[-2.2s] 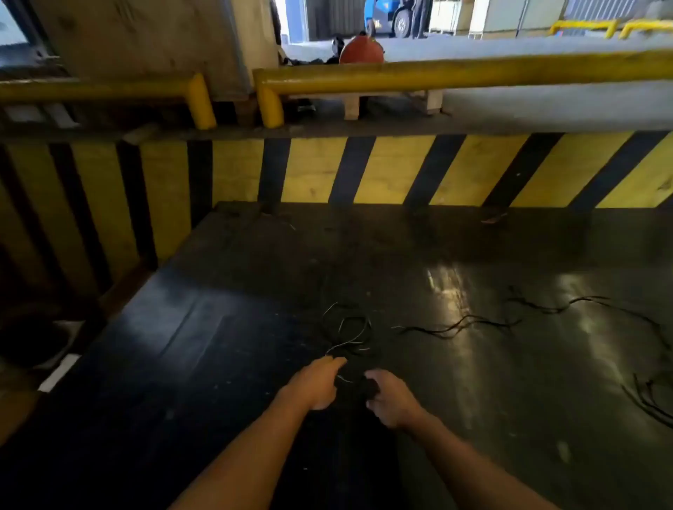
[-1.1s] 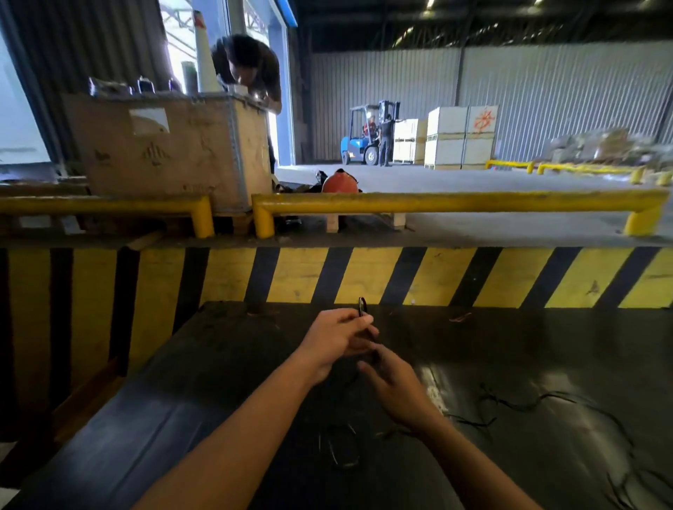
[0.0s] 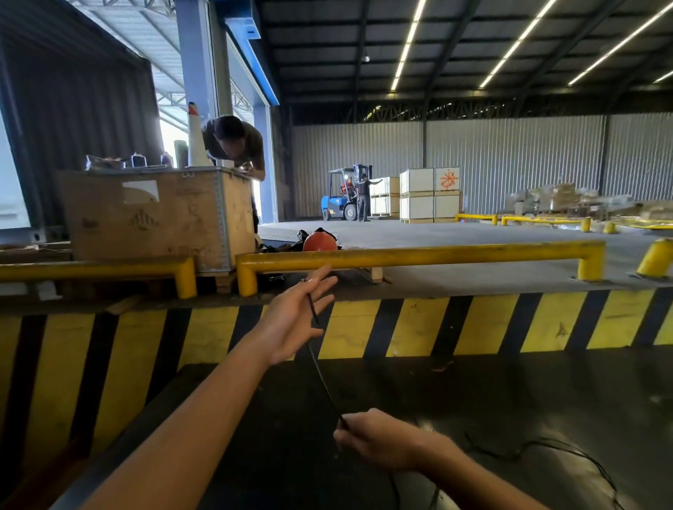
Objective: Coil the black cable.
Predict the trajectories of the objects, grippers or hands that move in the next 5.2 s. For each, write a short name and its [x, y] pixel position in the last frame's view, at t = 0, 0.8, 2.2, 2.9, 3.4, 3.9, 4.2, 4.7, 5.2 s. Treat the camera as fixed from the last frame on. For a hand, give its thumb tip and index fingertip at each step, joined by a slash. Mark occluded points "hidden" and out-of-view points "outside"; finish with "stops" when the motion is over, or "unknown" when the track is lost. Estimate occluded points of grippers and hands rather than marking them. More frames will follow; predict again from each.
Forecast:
black cable: [322, 373] [330, 333] [310, 366] [312, 328] [341, 339] [307, 315] [318, 352] [334, 264] [328, 345]
left hand: [316, 278]/[332, 266] [338, 285]/[367, 280] [335, 339]/[340, 347] [328, 289]/[331, 278] [350, 299]/[381, 300] [327, 280]/[334, 270] [342, 319]/[355, 333] [324, 230]/[351, 222] [350, 315]/[359, 325]
right hand: [334, 430]/[332, 441] [326, 405]/[322, 412] [381, 305]/[389, 312] [352, 365]/[355, 371] [384, 294]/[384, 310] [357, 341]/[363, 349] [393, 280]/[395, 289] [337, 347]/[341, 358] [368, 286]/[377, 287]

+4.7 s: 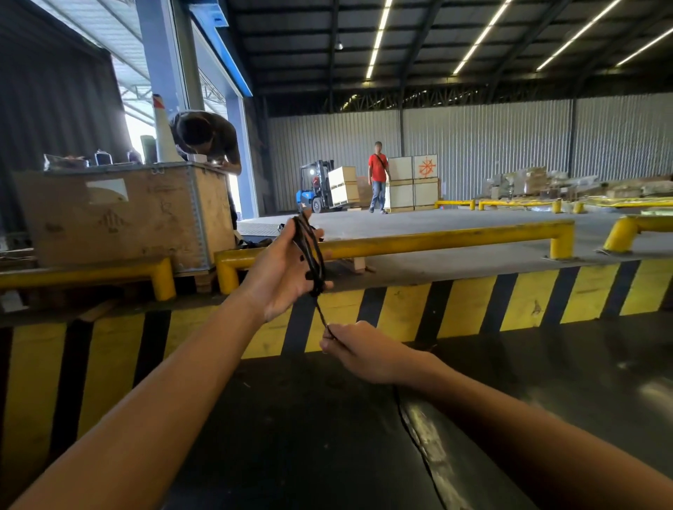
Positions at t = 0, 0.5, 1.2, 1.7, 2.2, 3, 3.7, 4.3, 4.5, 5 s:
black cable: [310, 256] [309, 337] [276, 251] [291, 313] [282, 250] [320, 281] [333, 366] [342, 361] [339, 402] [352, 419]
left hand: [298, 222]/[325, 212] [329, 307]/[340, 315] [269, 219]/[283, 219] [301, 279]/[326, 291] [269, 215]/[295, 214] [307, 248]/[338, 240] [335, 324]/[369, 326] [345, 326]/[368, 347] [352, 333]/[379, 382] [342, 340]/[348, 399]
right hand: [318, 339]/[323, 349] [347, 276]/[355, 277] [306, 326]/[312, 344] [318, 248]/[330, 257] [308, 347]/[313, 362] [332, 360]/[330, 372] [381, 288]/[386, 301] [328, 396]/[321, 393] [331, 392]/[331, 392] [355, 400]/[346, 383]

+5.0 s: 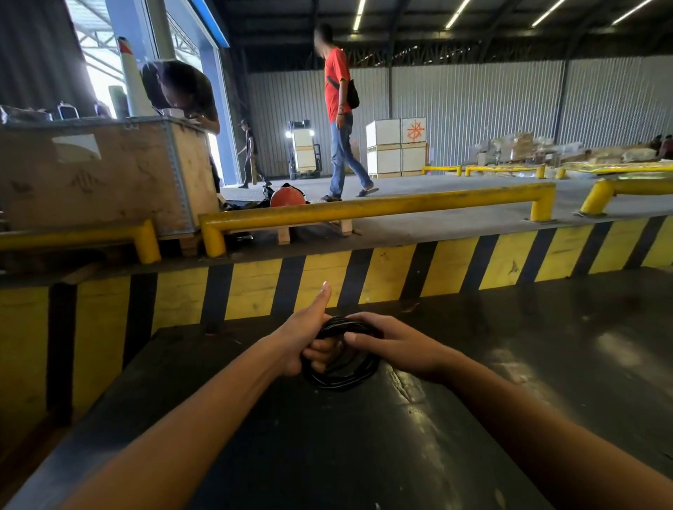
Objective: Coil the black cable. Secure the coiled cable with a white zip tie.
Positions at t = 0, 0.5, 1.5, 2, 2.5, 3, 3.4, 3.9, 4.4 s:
black cable: [341, 353] [345, 365] outside [341, 473] [361, 404] [368, 378] [386, 373] [381, 368] [378, 362]
black tie strap with white tag: hidden hidden hidden [396, 420] [389, 363] [385, 332] [400, 321] [405, 307] [382, 319]
left hand: [331, 285]/[337, 336] [323, 301]/[341, 340] [350, 447]/[336, 491] [373, 425]/[346, 451] [381, 346]/[392, 365] [376, 323]/[384, 341] [390, 314]/[394, 336] [376, 304]/[390, 301] [372, 292]/[373, 333]
right hand: [344, 337]/[335, 324] [354, 342]/[345, 347] outside [405, 412]/[399, 414] [391, 346]/[387, 335] [387, 347]/[381, 328] [408, 305]/[403, 313] [415, 295]/[411, 296] [386, 317]/[378, 320]

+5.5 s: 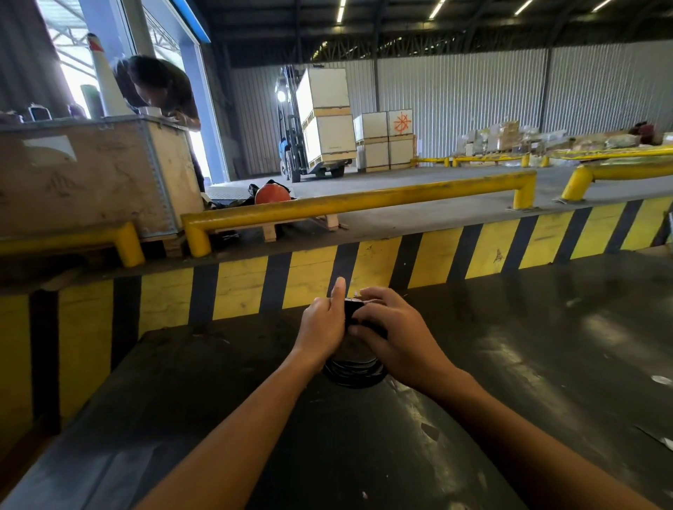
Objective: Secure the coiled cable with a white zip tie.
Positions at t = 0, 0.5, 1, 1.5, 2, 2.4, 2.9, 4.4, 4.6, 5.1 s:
black cable: [353, 355] [363, 356] [371, 381] [387, 432] outside [362, 509] [352, 429] [351, 406] [361, 397] [358, 363]
black tie strap with white tag: [353, 309] [364, 321] [381, 343] [406, 402] [390, 408] [378, 412] [364, 417] [365, 402] [378, 391] [374, 360]
black tie strap with white tag: outside outside outside outside outside outside [396, 475] [390, 357] [382, 345] [377, 317]
left hand: [343, 280]/[356, 322] [359, 298]/[363, 337] [370, 354]/[364, 345] [380, 425]/[379, 410] [377, 485]/[364, 467] [366, 469]/[364, 465] [339, 392]/[343, 397] [353, 352]/[362, 367] [369, 347]/[380, 355] [375, 327]/[387, 327]
right hand: [352, 329]/[347, 320] [363, 327]/[357, 322] [384, 347]/[388, 338] [407, 403]/[411, 399] outside outside [382, 470]/[366, 449] [386, 357]/[388, 353] [380, 347]/[381, 341] [371, 315]/[371, 320]

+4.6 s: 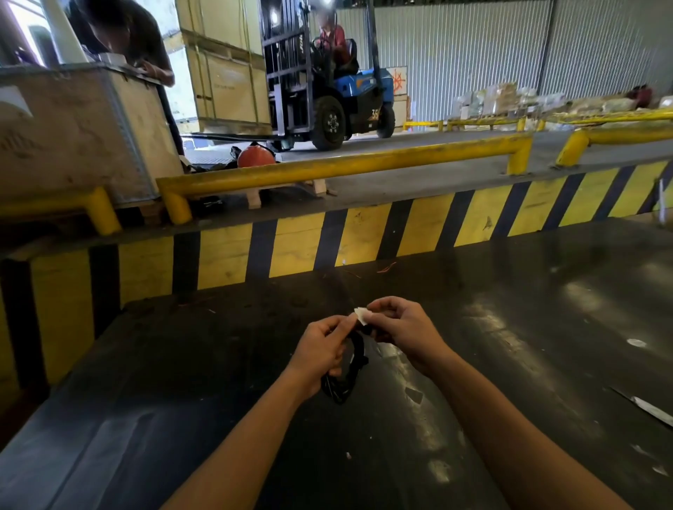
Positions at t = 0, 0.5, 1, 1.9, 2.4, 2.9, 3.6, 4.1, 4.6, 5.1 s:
black cable: [343, 367] [340, 333] [339, 327] [335, 313] [332, 317] [348, 283] [339, 285] [342, 277] [346, 279] [348, 289]
black tie strap with white tag: [361, 361] [356, 330] [354, 321] [365, 318] [355, 324] [367, 303] [350, 311] [352, 309] [354, 307] [349, 321]
black tie strap with white tag: [363, 317] [357, 287] [377, 272] [339, 268] [354, 291] [355, 281] hidden hidden hidden [340, 259]
left hand: [351, 317]/[363, 325] [358, 297]/[371, 296] [359, 286]/[368, 294] [336, 251]/[363, 263] [336, 248]/[355, 278] [332, 279]/[342, 275] [317, 256]/[330, 249] [320, 254]/[327, 244] [334, 257]/[341, 246] [340, 265]/[328, 245]
right hand: [364, 316]/[364, 311] [354, 284]/[354, 289] [388, 257]/[387, 269] [362, 287]/[350, 275] [345, 304]/[345, 310] [365, 275]/[365, 287] [364, 272]/[370, 271] [345, 285]/[345, 277] [352, 271]/[352, 260] [359, 273]/[355, 270]

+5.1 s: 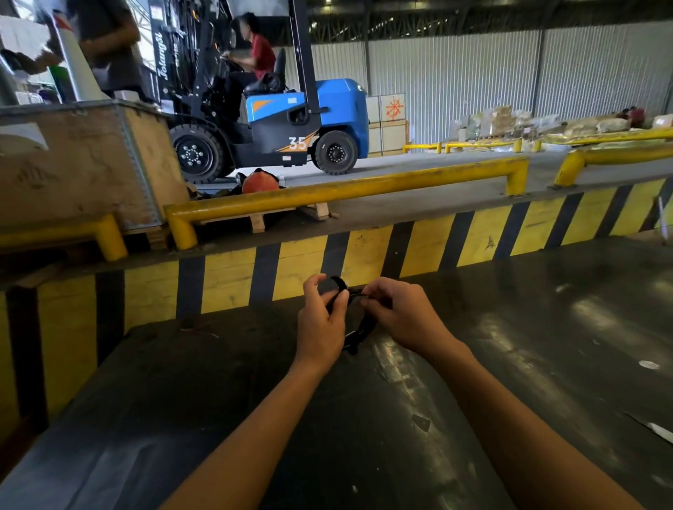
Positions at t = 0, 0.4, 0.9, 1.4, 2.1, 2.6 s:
black cable: [350, 315] [360, 346] [363, 357] [363, 367] [353, 451] [346, 448]
black tie strap with white tag: [352, 348] [357, 378] [359, 390] [362, 399] [348, 483] [334, 471]
black tie strap with white tag: [342, 289] [368, 320] [377, 324] [384, 348] [372, 431] [367, 439]
left hand: [343, 292]/[330, 273] [353, 313]/[364, 310] [357, 328]/[362, 327] [369, 370]/[361, 349] [344, 460]/[337, 449] [334, 451]/[324, 437]
right hand: [361, 300]/[357, 297] [372, 315]/[369, 314] [378, 320]/[386, 313] [384, 338]/[387, 336] [368, 447]/[374, 426] [366, 449]/[374, 434]

